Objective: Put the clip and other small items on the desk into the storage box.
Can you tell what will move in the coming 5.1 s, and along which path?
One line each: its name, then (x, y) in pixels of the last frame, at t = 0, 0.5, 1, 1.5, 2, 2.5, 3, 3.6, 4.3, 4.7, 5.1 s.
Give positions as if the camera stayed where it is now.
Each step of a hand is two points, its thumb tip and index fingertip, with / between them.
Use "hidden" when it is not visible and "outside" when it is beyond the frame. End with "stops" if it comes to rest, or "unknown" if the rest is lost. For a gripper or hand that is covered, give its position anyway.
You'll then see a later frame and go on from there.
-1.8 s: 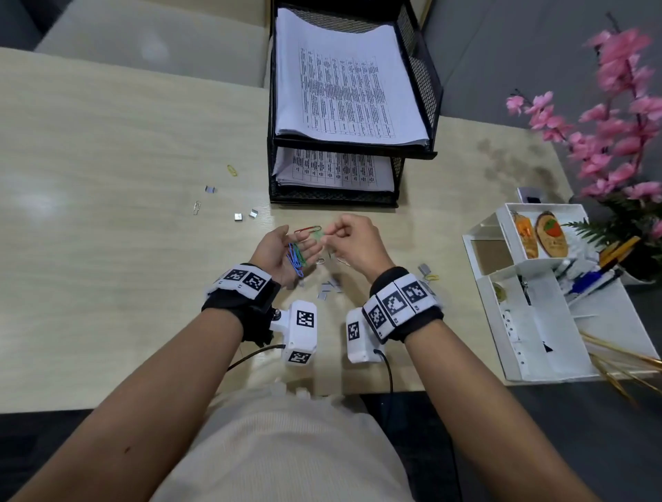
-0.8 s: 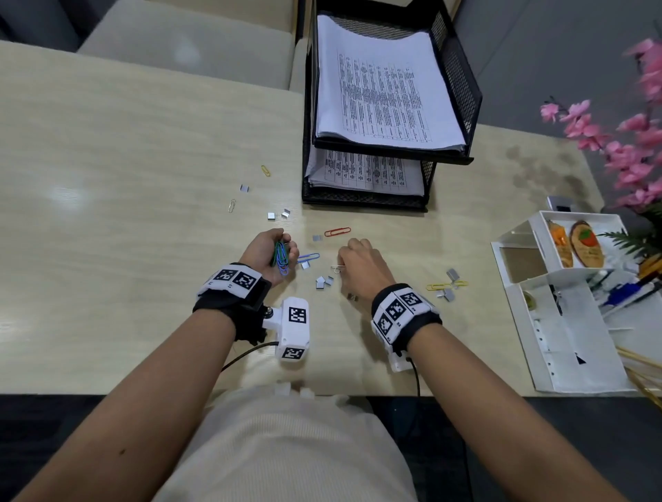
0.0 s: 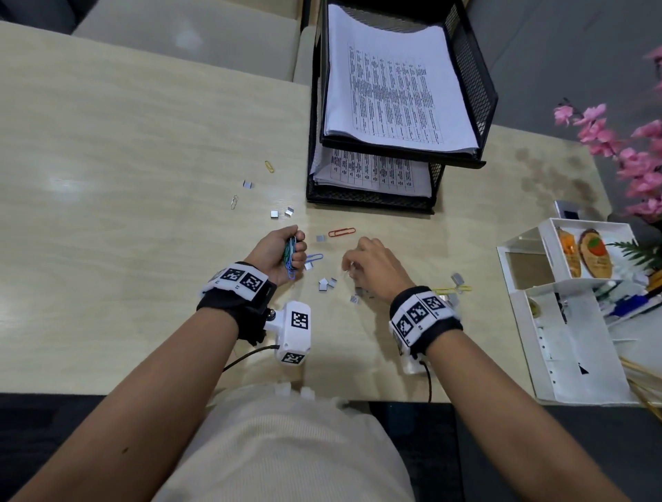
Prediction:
bunch of coloured paper clips: (290, 257) (277, 249) (279, 248) (228, 250) (184, 244) (186, 252) (205, 252) (233, 292) (382, 294) (395, 303) (419, 308)
blue paper clip: (313, 258) (313, 258) (313, 258) (299, 261) hidden hidden hidden hidden hidden hidden hidden
large yellow paper clip: (443, 291) (443, 291) (443, 291) (443, 291) (443, 291) (443, 291) (443, 291) (443, 291) (439, 290) (439, 289) (434, 305)
left hand: (297, 228)/(297, 238) (286, 226)/(286, 234) (272, 221)/(292, 224) (228, 220)/(229, 231) (177, 216)/(180, 225) (177, 229)/(181, 233) (193, 226)/(203, 230) (229, 247)/(225, 264) (382, 264)/(392, 277) (393, 277)/(405, 286) (415, 275)/(445, 284)
right hand: (356, 271)/(345, 268) (348, 230)/(340, 227) (297, 223)/(300, 222) (305, 256)/(304, 254) (257, 154)/(263, 157) (267, 183)/(269, 178) (227, 193)/(211, 200) (284, 248)/(274, 241) (453, 294)/(447, 291) (448, 294)/(449, 289) (431, 292)/(432, 290)

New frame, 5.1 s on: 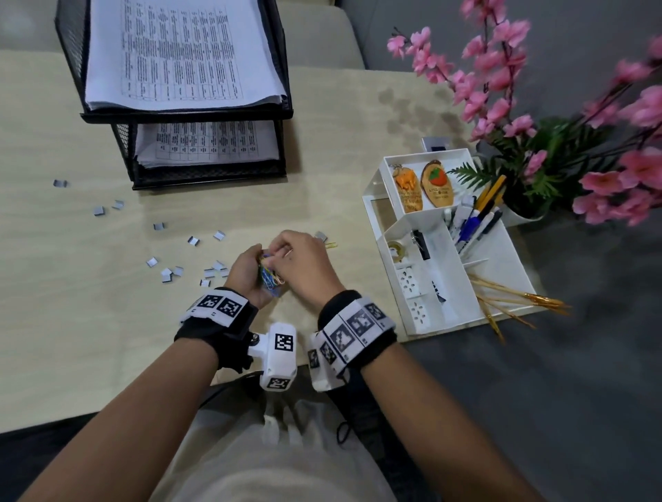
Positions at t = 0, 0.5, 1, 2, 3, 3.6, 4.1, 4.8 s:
bunch of coloured paper clips: (269, 277) (265, 280) (422, 300) (417, 313) stops
bunch of silver staple pieces: hidden hidden hidden hidden hidden (251, 272) (218, 279) (106, 276)
left hand: (265, 245)/(289, 247) (264, 245)/(266, 260) (415, 266)/(423, 277) (275, 238)/(285, 241) (245, 252)/(257, 255) (253, 254)/(262, 264) (224, 259)/(227, 265) (117, 252)/(102, 267)
right hand: (268, 259)/(268, 257) (339, 256)/(331, 254) (453, 318)/(440, 305) (343, 274)/(337, 276) (323, 258)/(309, 245) (278, 240)/(275, 232) (306, 272)/(297, 274) (226, 254)/(212, 237)

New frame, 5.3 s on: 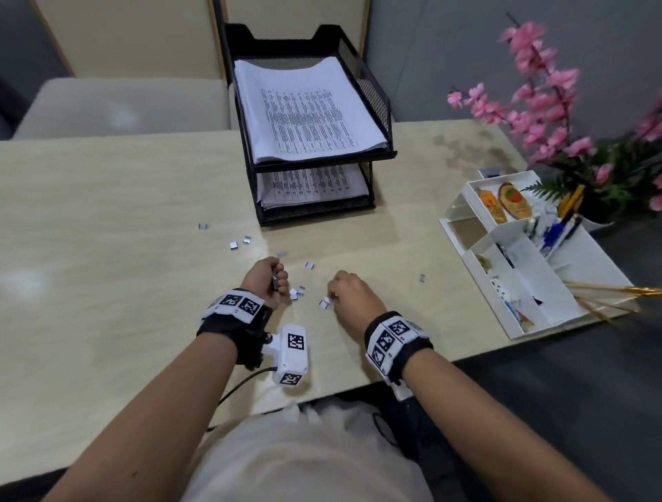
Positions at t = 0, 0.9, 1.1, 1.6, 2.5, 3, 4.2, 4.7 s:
bunch of silver staple pieces: (275, 279) (251, 278) (246, 278) (263, 288) (239, 295) (241, 288) (251, 293) (250, 295)
left hand: (279, 262)/(276, 269) (255, 266)/(252, 274) (250, 263)/(246, 270) (270, 264)/(270, 274) (241, 274)/(241, 281) (239, 267)/(244, 275) (253, 273)/(253, 283) (248, 274)/(257, 280)
right hand: (344, 294)/(333, 296) (327, 305)/(320, 298) (330, 301)/(322, 303) (340, 243)/(339, 240) (320, 265)/(309, 269) (275, 245)/(262, 246) (293, 291)/(285, 279) (284, 282)/(279, 279)

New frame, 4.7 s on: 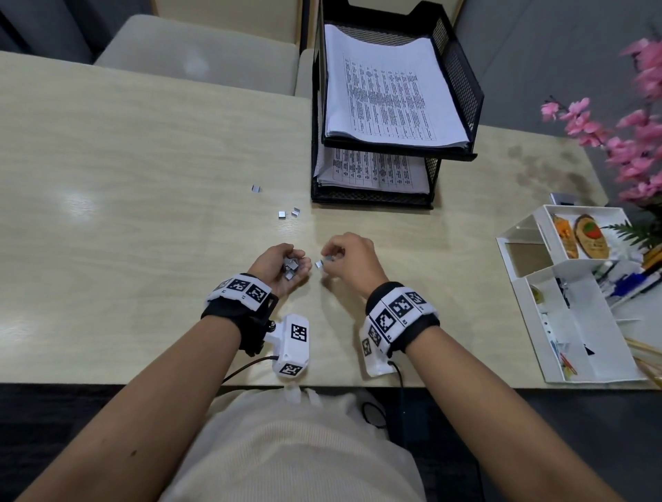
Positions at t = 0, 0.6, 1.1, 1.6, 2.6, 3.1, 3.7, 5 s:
white desk storage box: (579, 298) (579, 298) (579, 298) (579, 298) (579, 298) (579, 298) (579, 298) (496, 204)
bunch of silver staple pieces: (290, 268) (251, 250) (237, 251) (232, 243) (411, 273) (552, 308) (567, 330) (567, 330)
left hand: (291, 246)/(300, 254) (257, 233)/(254, 241) (234, 233)/(240, 235) (235, 225)/(232, 233) (419, 255)/(426, 264) (557, 298)/(568, 297) (614, 286)/(615, 298) (465, 194)/(450, 209)
right hand: (326, 264)/(322, 259) (321, 250)/(310, 257) (301, 219)/(296, 222) (287, 213)/(275, 217) (461, 303)/(449, 301) (575, 334)/(560, 325) (606, 352)/(592, 342) (569, 255)/(575, 238)

